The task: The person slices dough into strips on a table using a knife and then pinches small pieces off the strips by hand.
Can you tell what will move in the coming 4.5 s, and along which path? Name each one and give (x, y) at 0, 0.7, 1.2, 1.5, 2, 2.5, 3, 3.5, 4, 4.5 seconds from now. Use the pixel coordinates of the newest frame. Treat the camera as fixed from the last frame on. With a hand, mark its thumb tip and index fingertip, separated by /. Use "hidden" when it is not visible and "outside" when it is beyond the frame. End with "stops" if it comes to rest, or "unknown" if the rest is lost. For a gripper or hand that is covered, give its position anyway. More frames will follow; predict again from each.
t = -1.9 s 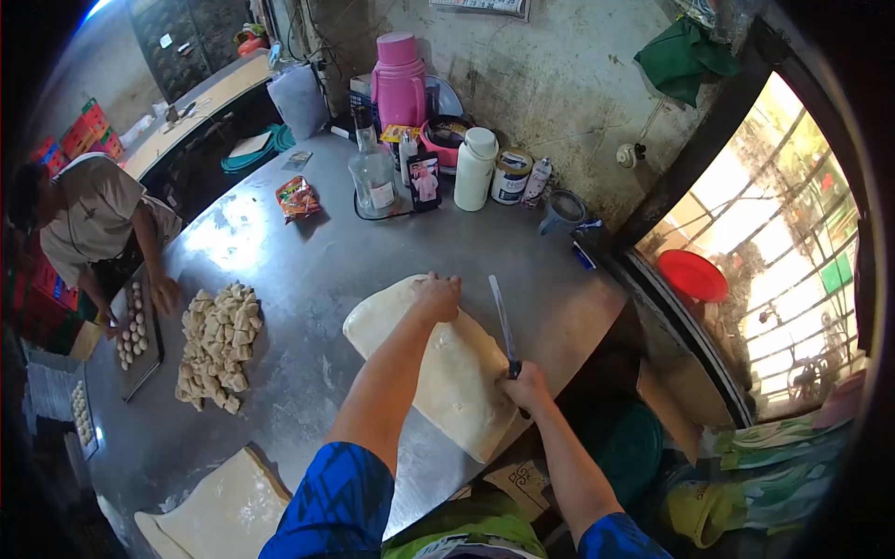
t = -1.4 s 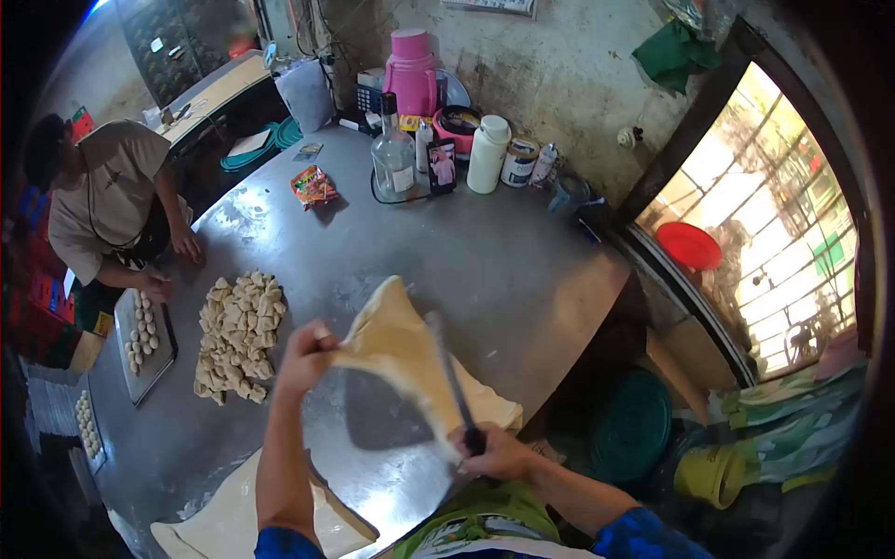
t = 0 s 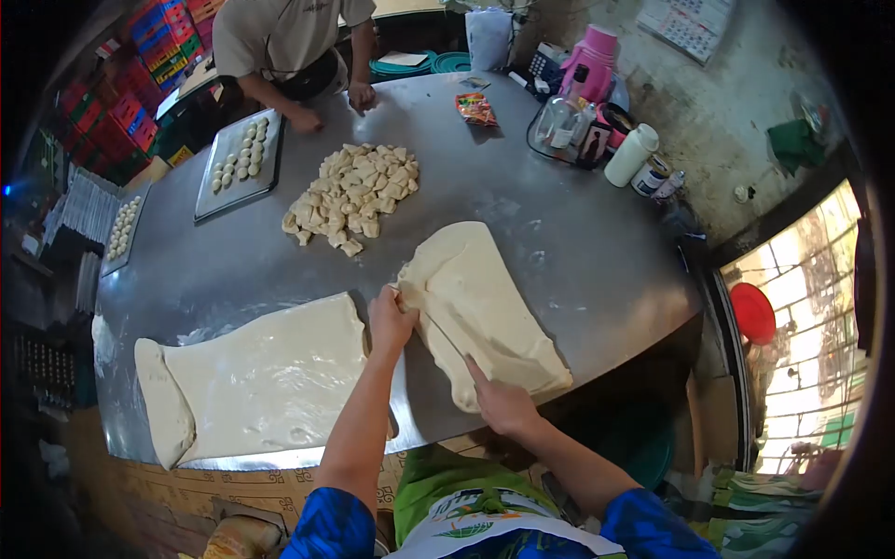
black-handled knife: (454, 347) (498, 426) (460, 317) (413, 273) (523, 439) (428, 263) (497, 370) (543, 448) (450, 261) (500, 343)
long dough strip: hidden hidden hidden hidden (471, 363) (461, 347) stops
left hand: (411, 310)/(401, 303) (425, 338)/(416, 327) (436, 400)/(433, 391) (409, 292)/(407, 283) (459, 367)/(455, 341) (418, 371)/(410, 356) (440, 305)/(438, 295) (503, 400)/(501, 393) (434, 321)/(427, 320) (435, 265)/(430, 257)
right hand: (481, 394)/(476, 358) (526, 478)/(518, 443) (483, 360)/(475, 330) (429, 297)/(423, 271) (554, 484)/(544, 454) (447, 286)/(437, 260) (532, 409)/(523, 379) (569, 479)/(562, 453) (474, 291)/(463, 259) (525, 377)/(521, 343)

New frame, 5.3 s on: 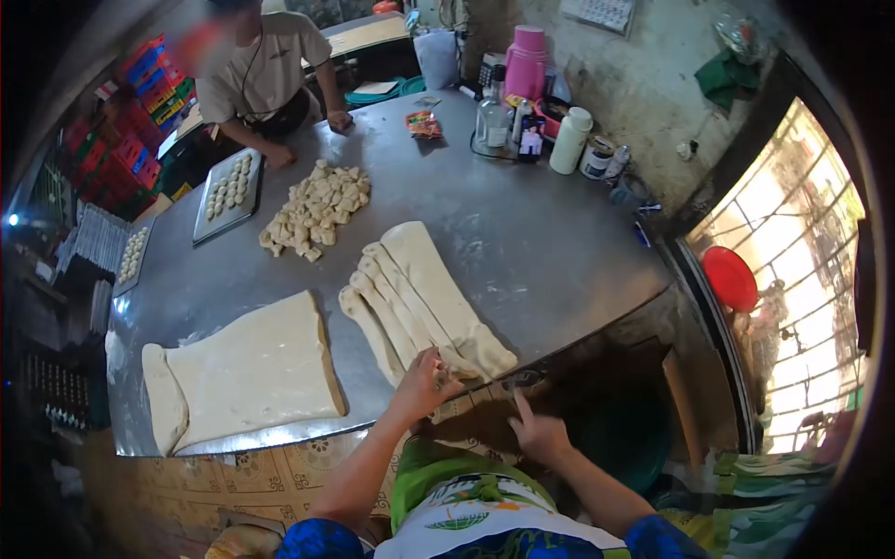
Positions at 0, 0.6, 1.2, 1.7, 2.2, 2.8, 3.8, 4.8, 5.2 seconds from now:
black-handled knife: (513, 389) (459, 324) stops
long dough strip: (375, 338) (364, 325) (352, 345) (289, 360) (263, 346) (311, 368) (288, 357) (290, 357) (293, 351)
left hand: (449, 381)/(440, 373) (382, 373)/(370, 361) (279, 376)/(281, 365) (353, 352)/(346, 337) (285, 330)/(287, 312) (347, 392)/(353, 379) (315, 339)/(323, 329) (333, 374)/(336, 363) (326, 352)/(328, 344)
right hand: (515, 426)/(522, 392) (349, 297)/(353, 289) (436, 320)/(449, 321) (284, 378)/(299, 374) (260, 326)/(261, 313) (362, 360)/(365, 346) (319, 368)/(326, 353) (332, 338)/(342, 329) (305, 338)/(319, 333)

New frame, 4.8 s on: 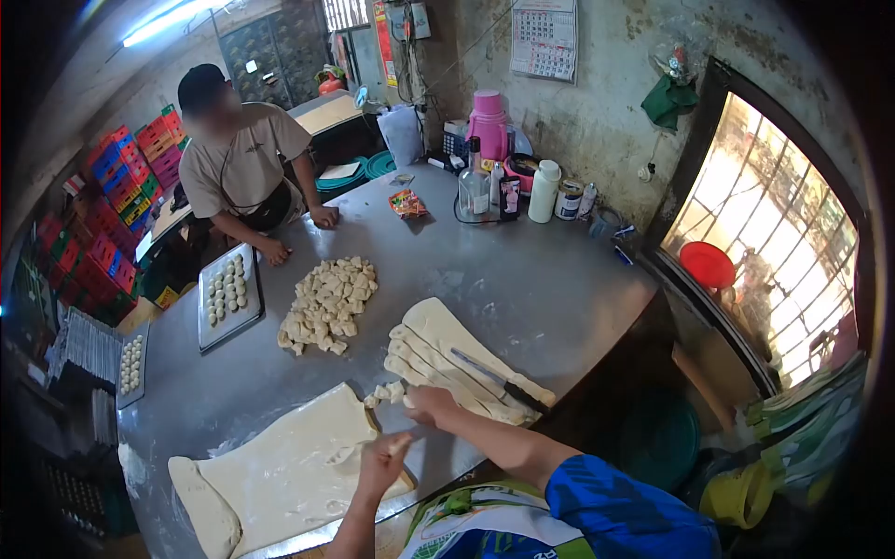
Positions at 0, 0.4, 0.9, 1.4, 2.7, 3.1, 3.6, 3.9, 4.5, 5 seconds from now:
long dough strip: (366, 447) (363, 441) (377, 444) (367, 433) (371, 435) (387, 437) (373, 420) (369, 428) (381, 429) (395, 439)
left hand: (409, 452)/(409, 441) (388, 434)/(388, 427) (399, 442)/(396, 448) (378, 431)/(377, 424) (385, 437)/(385, 429) (396, 443)/(398, 437) (383, 432)/(382, 410) (379, 433)/(380, 416) (401, 443)/(404, 424) (385, 445)/(391, 435)
right hand: (390, 421)/(396, 411) (371, 427)/(381, 419) (382, 412)/(396, 409) (381, 421)/(390, 412) (392, 427)/(395, 414) (375, 425)/(374, 407) (371, 429)/(378, 412) (384, 415)/(394, 406) (379, 426)/(381, 416) (392, 415)/(397, 403)

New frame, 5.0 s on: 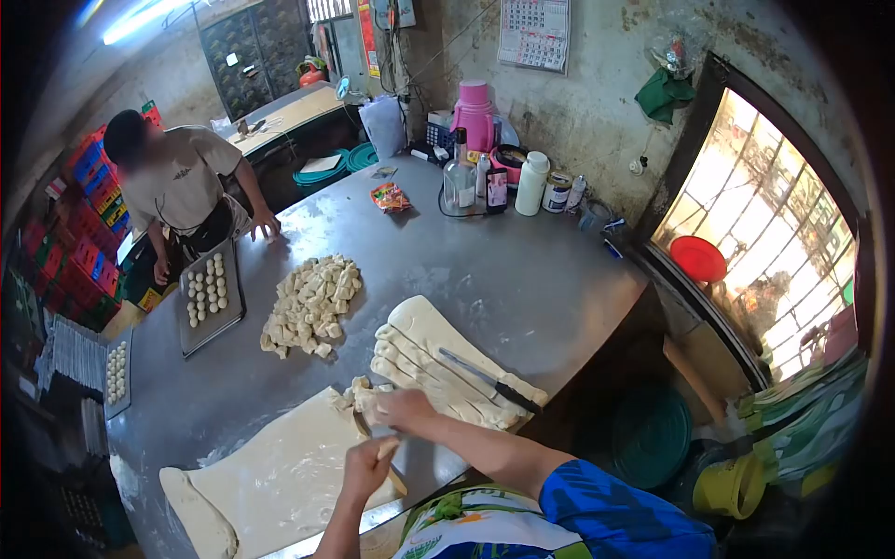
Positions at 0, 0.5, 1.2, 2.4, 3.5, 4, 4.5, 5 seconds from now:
long dough strip: (386, 446) (368, 424) (398, 421) hidden hidden hidden hidden hidden
long dough strip: (418, 390) (418, 390) (418, 390) (418, 390) (430, 414) (456, 398) (373, 435) (362, 444)
left hand: (376, 452)/(382, 442) (379, 441)/(380, 429) (405, 444)/(408, 431) (344, 409)/(338, 395) (438, 436)/(424, 425) (443, 448)/(434, 436) (392, 442)/(373, 420) (410, 459)/(405, 450)
right hand: (382, 421)/(386, 408) (361, 432)/(361, 416) (392, 426)/(392, 413) (397, 439)/(383, 405) (412, 403)/(415, 396) (495, 362)/(511, 355) (385, 431)/(390, 422) (379, 427)/(380, 413)

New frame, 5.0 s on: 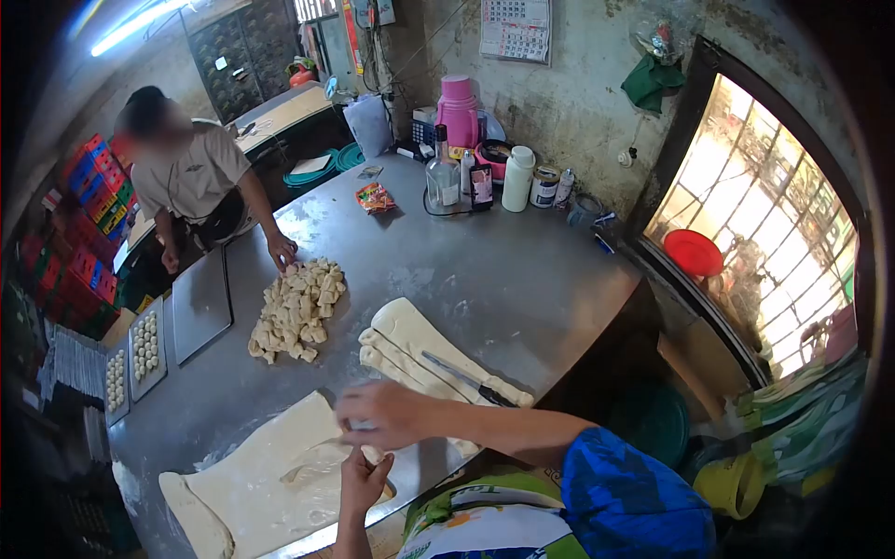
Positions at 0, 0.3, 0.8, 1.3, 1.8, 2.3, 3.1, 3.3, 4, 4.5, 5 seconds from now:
long dough strip: (340, 450) (341, 450) (344, 452) (372, 451) (372, 451) (372, 451) (372, 451) (369, 450) (337, 453) (330, 443) (334, 467)
left hand: (388, 466)/(384, 456) (393, 453)/(388, 439) (403, 452)/(407, 431) (451, 506)/(461, 468) (457, 484)/(457, 470) (367, 505)/(387, 503) (520, 472)/(525, 472) (485, 497)/(486, 494) (395, 458)/(394, 425) (350, 438)/(344, 410) (379, 478)/(391, 456)
right hand: (349, 437)/(350, 422) (512, 464)/(514, 468) (530, 496)/(537, 501) (490, 469)/(507, 462) (534, 495)/(527, 484) (488, 458)/(490, 447) (472, 387)/(470, 387) (441, 460)/(451, 447) (351, 452)/(352, 440) (338, 431)/(335, 412) (388, 420)/(393, 411)

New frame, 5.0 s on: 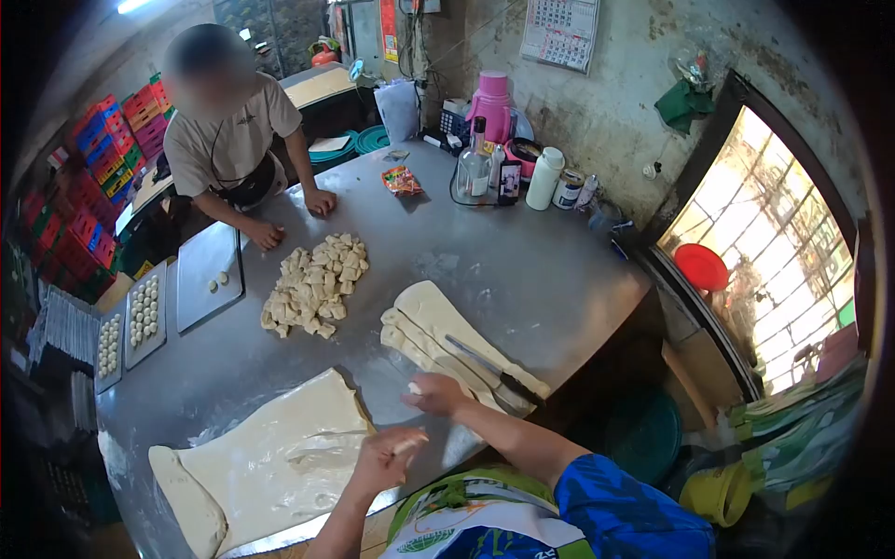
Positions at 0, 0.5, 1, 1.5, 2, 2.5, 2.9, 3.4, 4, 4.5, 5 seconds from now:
long dough strip: (357, 447) (351, 439) (346, 435) (343, 437) (352, 431) (352, 443) (344, 420) (358, 418) (390, 431) (368, 410) (369, 423)
left hand: (408, 459)/(424, 436) (388, 433)/(389, 410) (382, 414)/(382, 398) (376, 420)/(378, 409) (374, 430)/(375, 415) (379, 443)/(385, 426) (357, 415)/(357, 402) (364, 410)/(356, 389) (386, 438)/(391, 419) (378, 416)/(382, 405) (373, 409)/(376, 395)
right hand: (409, 402)/(414, 393) (387, 407)/(392, 393) (381, 418)/(379, 407) (376, 443)/(368, 421) (385, 413)/(388, 399) (381, 408)/(385, 396) (347, 433)/(351, 419) (368, 420)/(365, 401) (385, 408)/(388, 386) (366, 418)/(366, 403) (375, 439)/(366, 418)

